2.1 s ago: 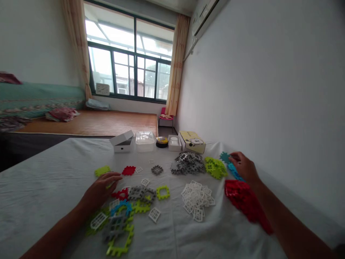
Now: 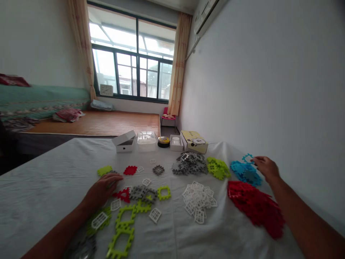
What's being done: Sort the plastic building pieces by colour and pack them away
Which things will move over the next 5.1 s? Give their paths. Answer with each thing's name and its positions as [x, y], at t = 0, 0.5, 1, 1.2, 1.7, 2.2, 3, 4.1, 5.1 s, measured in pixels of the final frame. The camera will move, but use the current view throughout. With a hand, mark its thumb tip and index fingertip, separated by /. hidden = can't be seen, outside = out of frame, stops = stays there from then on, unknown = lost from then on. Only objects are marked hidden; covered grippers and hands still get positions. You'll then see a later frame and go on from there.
small green square frame: [164, 193] [164, 193] [164, 193] [163, 193] [213, 159] [211, 165] [211, 166] [212, 177] [221, 172]

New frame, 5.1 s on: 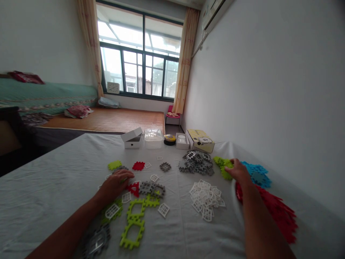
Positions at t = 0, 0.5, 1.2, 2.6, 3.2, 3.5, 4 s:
large green square frame: [132, 235] [132, 235] [132, 235] [132, 235] [138, 221] [140, 213] [142, 214]
right hand: [225, 167]/[229, 162] [178, 180]/[175, 177] [154, 208]/[152, 200] [205, 164]/[204, 164] [138, 235]/[131, 222] [142, 221]/[135, 216] [145, 217]/[139, 214]

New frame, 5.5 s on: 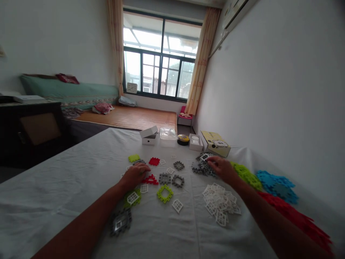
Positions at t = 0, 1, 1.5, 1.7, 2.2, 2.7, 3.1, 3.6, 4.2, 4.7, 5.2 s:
green frame with round hole: [165, 194] [220, 157] hidden hidden hidden hidden hidden hidden hidden hidden hidden
gray frame with round hole: [178, 181] [178, 181] [178, 181] [178, 181] [178, 181] [199, 159] hidden hidden hidden hidden hidden
small gray square frame: [178, 165] [178, 165] [178, 165] [178, 165] [178, 165] [178, 165] [178, 165] [177, 166] [202, 150] [216, 153] hidden
left hand: [145, 173]/[150, 172] [145, 172]/[149, 172] [145, 172]/[148, 171] [146, 173]/[150, 172] [139, 164]/[144, 162] [140, 166]/[145, 165] stops
right hand: [210, 165]/[208, 164] [221, 165]/[220, 164] unknown

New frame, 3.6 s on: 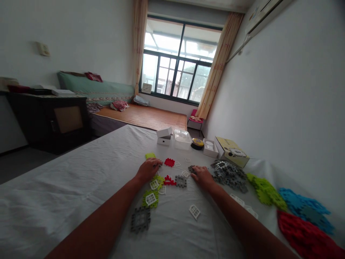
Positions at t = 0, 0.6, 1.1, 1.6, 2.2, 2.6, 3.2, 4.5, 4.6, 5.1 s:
small gray square frame: [192, 169] [220, 156] [233, 161] hidden hidden hidden hidden hidden hidden hidden
small gray square panel: [181, 181] [181, 181] [181, 181] [181, 181] [179, 179] [227, 157] hidden hidden hidden hidden
red triangular piece: [169, 181] [169, 181] [169, 181] [169, 181] [169, 181] [169, 181] [169, 181] [314, 257] [308, 252] hidden
right hand: [191, 174]/[189, 170] [225, 157]/[223, 157] [238, 161]/[236, 162] unknown

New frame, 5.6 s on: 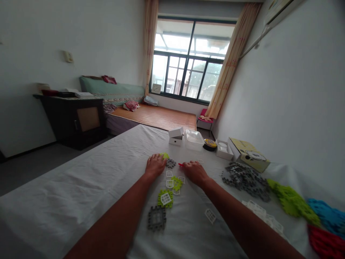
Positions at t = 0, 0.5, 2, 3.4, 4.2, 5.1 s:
red square plate: [182, 165] [229, 198] hidden hidden hidden hidden
small gray toothed piece: [171, 163] [178, 178] [179, 178] hidden hidden hidden
green square plate: [165, 156] [183, 170] [183, 171] [182, 170] [271, 171] hidden
left hand: [165, 159]/[165, 156] [180, 171]/[182, 171] [177, 163]/[179, 164] stops
right hand: [183, 167]/[184, 169] [240, 202]/[235, 202] [181, 187]/[181, 178] [185, 175]/[181, 172] [277, 169]/[272, 168] [298, 177]/[296, 178]

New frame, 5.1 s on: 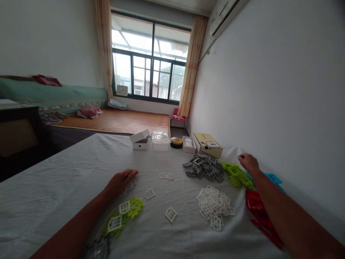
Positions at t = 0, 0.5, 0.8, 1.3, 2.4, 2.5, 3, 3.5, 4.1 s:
green gear-shaped plate: [134, 207] [134, 207] [131, 211] [147, 186] hidden hidden hidden hidden hidden
green ring piece: [115, 224] [115, 224] [115, 224] [115, 224] [115, 224] [115, 224] [115, 224] [124, 210] [184, 174]
right hand: [238, 157]/[237, 159] [161, 191]/[158, 190] [128, 225]/[130, 213] [152, 191]/[153, 192] unknown

